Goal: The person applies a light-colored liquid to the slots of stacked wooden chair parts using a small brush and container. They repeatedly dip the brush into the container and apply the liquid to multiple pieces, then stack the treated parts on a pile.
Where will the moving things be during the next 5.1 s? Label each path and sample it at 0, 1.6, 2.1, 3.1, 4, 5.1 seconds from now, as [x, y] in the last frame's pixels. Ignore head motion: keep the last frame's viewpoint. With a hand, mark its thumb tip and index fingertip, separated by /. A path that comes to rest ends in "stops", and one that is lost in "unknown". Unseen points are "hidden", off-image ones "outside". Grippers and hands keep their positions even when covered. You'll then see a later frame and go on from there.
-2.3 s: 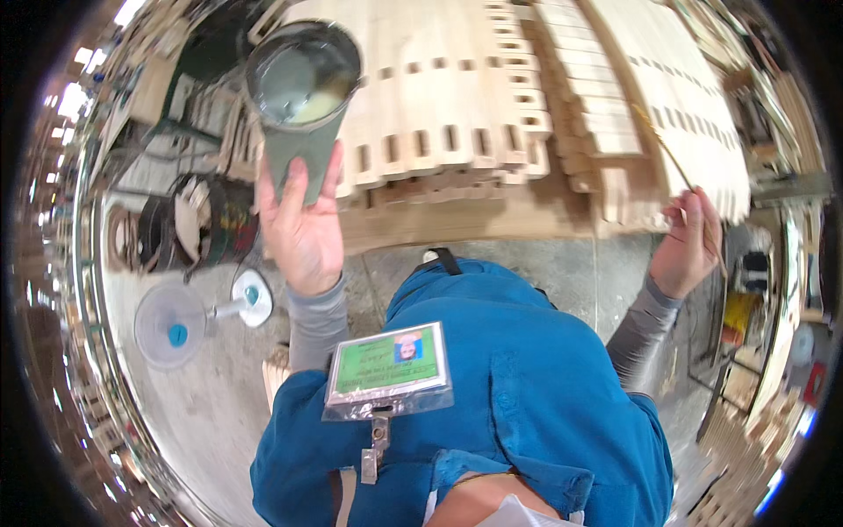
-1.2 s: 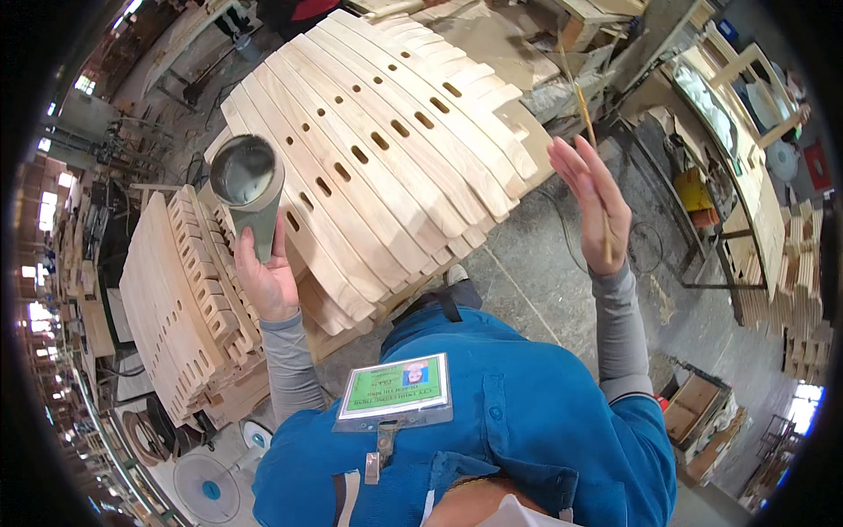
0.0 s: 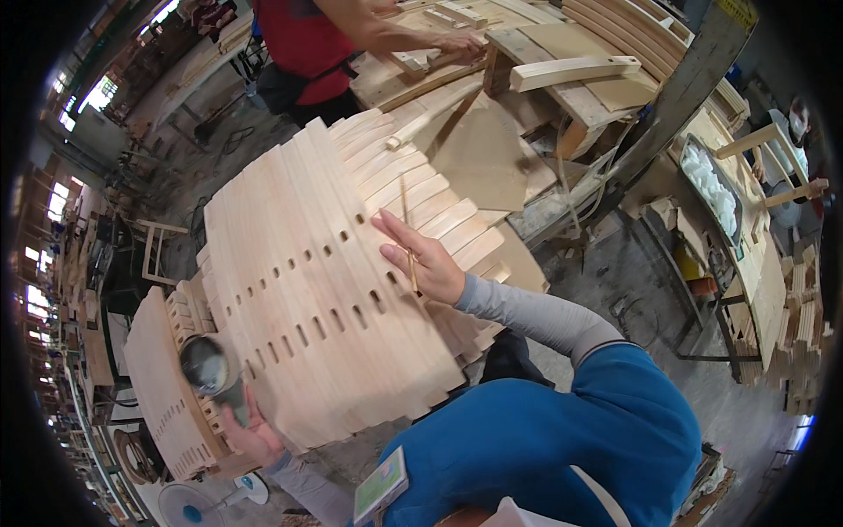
grey glue cup with handle: [208, 366] [351, 335] [337, 377] [341, 356] [354, 443] [351, 448]
thin wooden glue brush stick: [408, 235] [395, 212] [422, 310] [476, 269] [320, 178] [297, 195]
left hand: [225, 406]/[225, 394] [391, 398]/[361, 402] [391, 425]/[360, 433] [389, 399]/[359, 409] [415, 463]/[391, 460] [412, 469]/[388, 466]
right hand: [386, 253]/[383, 210] [396, 244]/[398, 227] [432, 305]/[431, 292] [480, 262]/[480, 241] [316, 199]/[323, 188] [293, 217]/[302, 204]

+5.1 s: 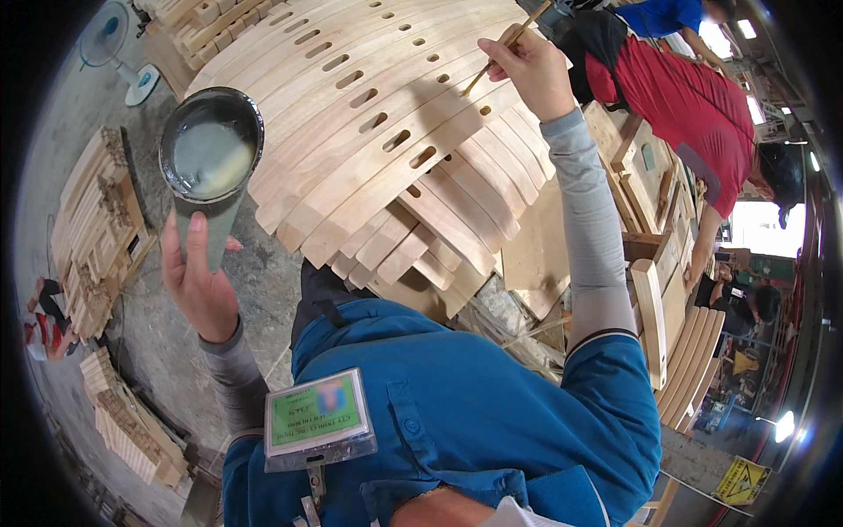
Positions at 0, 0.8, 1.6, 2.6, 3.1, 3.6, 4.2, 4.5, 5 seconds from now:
grey glue cup with handle: [212, 149] [218, 143] [281, 85] [215, 55] [195, 65] [199, 62] [208, 57] [232, 47] [236, 39]
thin wooden glue brush stick: [507, 46] [472, 32] [416, 127] [515, 20] [471, 15] [483, 3] outside outside [342, 40]
left hand: [201, 232]/[198, 201] [196, 215]/[193, 191] [213, 145]/[218, 109] [186, 117]/[194, 97] [170, 124]/[178, 107] [172, 118]/[179, 103] [175, 114]/[181, 96] [190, 101]/[196, 83] [194, 103]/[192, 80]
right hand: [484, 42]/[495, 51] [459, 33]/[464, 33] [470, 120]/[484, 117] [513, 6]/[509, 15] [455, 12]/[464, 20] outside outside outside [321, 48]/[332, 29]

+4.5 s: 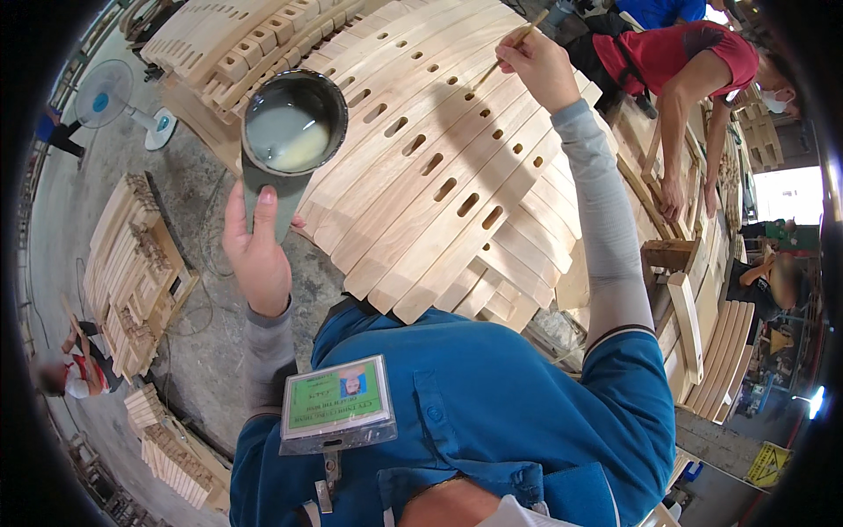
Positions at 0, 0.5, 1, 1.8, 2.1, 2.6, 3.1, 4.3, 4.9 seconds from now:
grey glue cup with handle: [294, 126] [307, 127] [299, 133] [320, 100] [273, 112] [248, 126] [251, 130] [267, 140] [310, 150]
thin wooden glue brush stick: [508, 51] [449, 156] [423, 232] [441, 207] [527, 39] [477, 35] [484, 38] [430, 75] [460, 162]
left hand: [263, 188]/[260, 165] [278, 199]/[263, 169] [267, 213]/[250, 178] [292, 174]/[268, 153] [254, 174]/[256, 155] [234, 186]/[235, 167] [235, 189]/[234, 168] [243, 201]/[241, 179] [264, 223]/[249, 184]
right hand: [498, 49]/[500, 48] [426, 161]/[438, 146] [451, 266]/[464, 268] [474, 222]/[496, 216] [538, 21]/[534, 31] [461, 31]/[473, 38] [472, 26]/[480, 35] [417, 82]/[419, 80] [483, 171]/[490, 161]

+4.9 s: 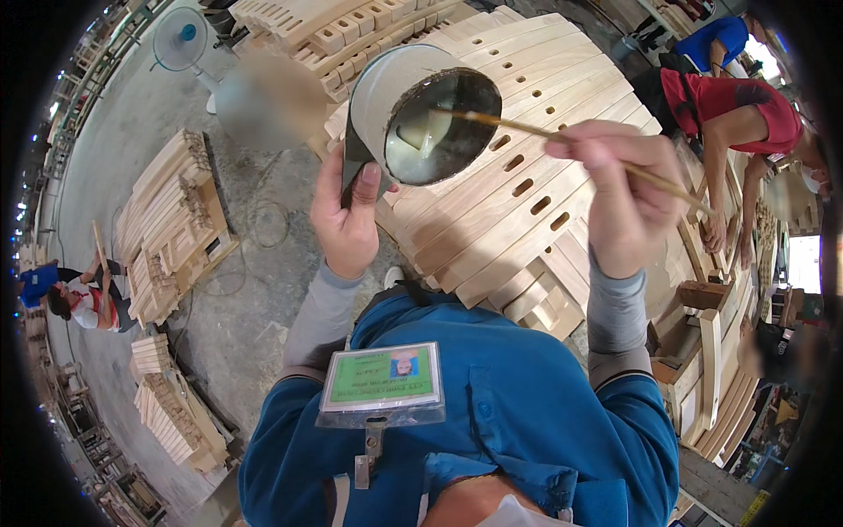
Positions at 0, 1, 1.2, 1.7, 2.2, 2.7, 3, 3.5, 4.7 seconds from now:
grey glue cup with handle: [425, 116] [448, 93] [432, 89] [342, 106] [352, 104] [369, 105] [381, 109] [375, 105] [336, 110]
thin wooden glue brush stick: [573, 142] [547, 237] [548, 223] [533, 106] [533, 107] [528, 102] [586, 113] [489, 241] [541, 131]
left hand: [368, 169]/[356, 133] [400, 160]/[380, 124] [392, 153]/[371, 125] [322, 165]/[311, 144] [324, 160]/[317, 138] [339, 159]/[331, 138] [353, 163]/[343, 140] [363, 175]/[340, 143] [324, 167]/[308, 144]
right hand: [589, 153]/[596, 145] [555, 259]/[577, 252] [579, 244]/[592, 240] [526, 101]/[531, 105] [516, 108]/[527, 112] [513, 107]/[522, 110] [594, 112]/[592, 109] [513, 281]/[531, 273] [527, 133]/[536, 137]

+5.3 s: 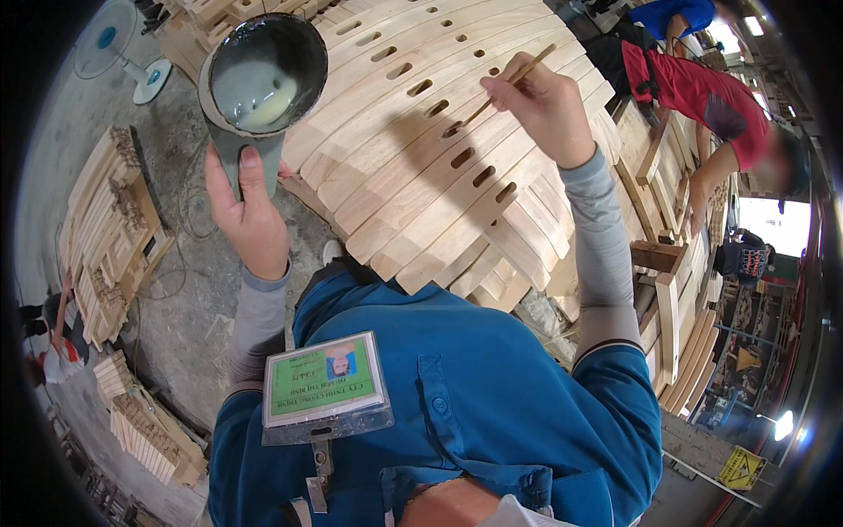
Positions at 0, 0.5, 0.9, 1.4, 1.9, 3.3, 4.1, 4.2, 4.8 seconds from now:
grey glue cup with handle: [265, 79] [276, 78] [352, 92] [389, 93] [339, 84] [270, 84] [280, 84] [282, 83] [331, 79]
thin wooden glue brush stick: [504, 87] [507, 90] [518, 107] [509, 173] [450, 213] [519, 115] [506, 120] [513, 115] [575, 129]
left hand: [246, 151]/[229, 125] [256, 147]/[243, 120] [314, 148]/[300, 120] [349, 151]/[334, 118] [311, 164]/[272, 126] [259, 153]/[246, 128] [261, 159]/[251, 129] [263, 157]/[253, 128] [311, 151]/[293, 119]
right hand: [485, 89]/[490, 92] [509, 72]/[516, 81] [549, 101]/[541, 98] [505, 167]/[515, 168] [449, 239]/[480, 234] [512, 107]/[515, 109] [479, 126]/[504, 127] [485, 124]/[510, 124] [593, 131]/[595, 121]

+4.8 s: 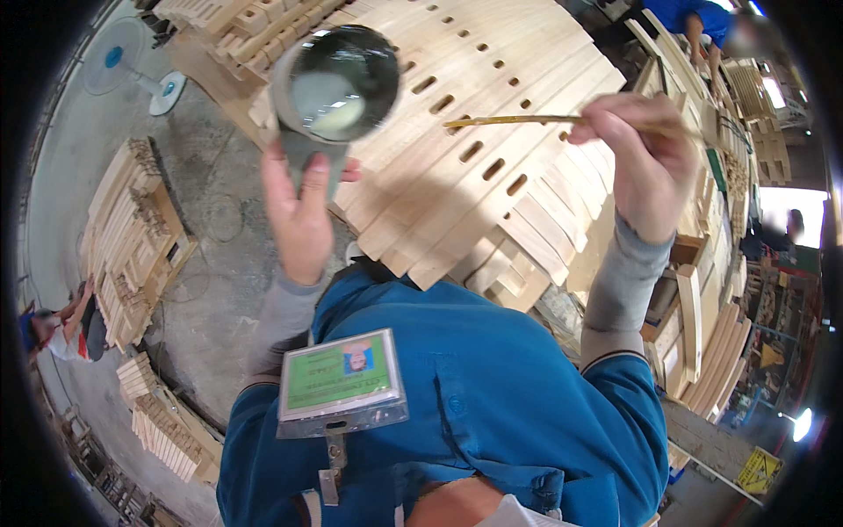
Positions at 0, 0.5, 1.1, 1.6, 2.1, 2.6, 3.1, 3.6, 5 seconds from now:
grey glue cup with handle: [336, 86] [330, 94] [350, 88] [266, 104] [263, 106] [298, 92] [393, 94] [342, 71] [268, 95]
thin wooden glue brush stick: [577, 120] [450, 185] [471, 247] [571, 136] [532, 155] [555, 135] [542, 153] [464, 237] [563, 151]
left hand: [320, 156]/[302, 126] [321, 161]/[286, 137] [337, 163]/[299, 129] [278, 164]/[251, 142] [274, 172]/[249, 148] [296, 159]/[280, 133] [365, 158]/[343, 119] [346, 137]/[312, 107] [285, 158]/[256, 135]
right hand: [595, 121]/[597, 110] [465, 218]/[500, 203] [490, 277]/[497, 270] [568, 122]/[567, 127] [511, 160]/[527, 161] [554, 135]/[553, 129] [571, 151]/[579, 155] [468, 267]/[504, 265] [553, 150]/[558, 153]

